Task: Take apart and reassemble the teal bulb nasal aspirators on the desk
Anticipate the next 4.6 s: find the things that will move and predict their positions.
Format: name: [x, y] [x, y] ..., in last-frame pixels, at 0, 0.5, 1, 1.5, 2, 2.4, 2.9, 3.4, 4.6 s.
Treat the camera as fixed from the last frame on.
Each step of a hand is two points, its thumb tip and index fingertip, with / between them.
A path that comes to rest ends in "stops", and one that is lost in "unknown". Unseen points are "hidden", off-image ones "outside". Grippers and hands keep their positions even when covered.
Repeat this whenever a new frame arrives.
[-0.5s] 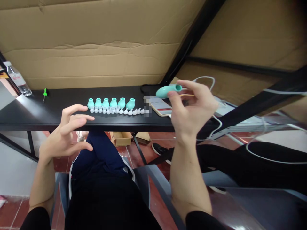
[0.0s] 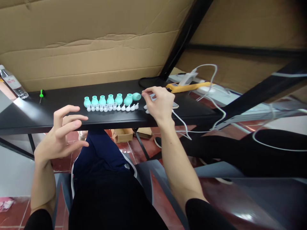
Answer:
teal aspirator bulb: [137, 96] [143, 102] [145, 102] [143, 102] [139, 99] stops
small translucent cap: [148, 112] [148, 112] [141, 123] [136, 132] [131, 140] [102, 124] [74, 111] [78, 112] [82, 112]
left hand: [88, 143]/[84, 127] [97, 133]/[96, 117] [151, 115]/[152, 113] [147, 117]/[151, 111] [127, 140]/[134, 141] [104, 124]/[106, 125] [76, 110]/[76, 109] [78, 112]/[79, 110] [82, 113]/[83, 111]
right hand: [143, 94]/[141, 95] [148, 89]/[144, 92] [156, 85]/[151, 91] [143, 92]/[143, 98] [139, 96]/[138, 96] [142, 94]/[139, 93] [146, 105]/[141, 105] [142, 106]/[137, 104] [131, 101]/[128, 104]

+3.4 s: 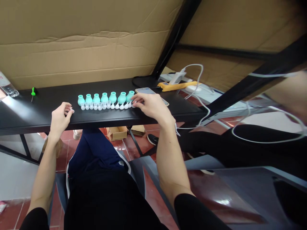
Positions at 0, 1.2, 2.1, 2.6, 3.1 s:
small translucent cap: [72, 111] [75, 111] [77, 113] [85, 116] [96, 119]
left hand: [72, 111]/[72, 109] [75, 112]/[77, 110] [79, 113]/[80, 112] [95, 122]/[95, 119] [96, 119]/[94, 121]
right hand: [135, 105]/[129, 102] [124, 100]/[121, 103] [116, 105]/[112, 109] [96, 121]/[97, 124] [96, 120]/[96, 123]

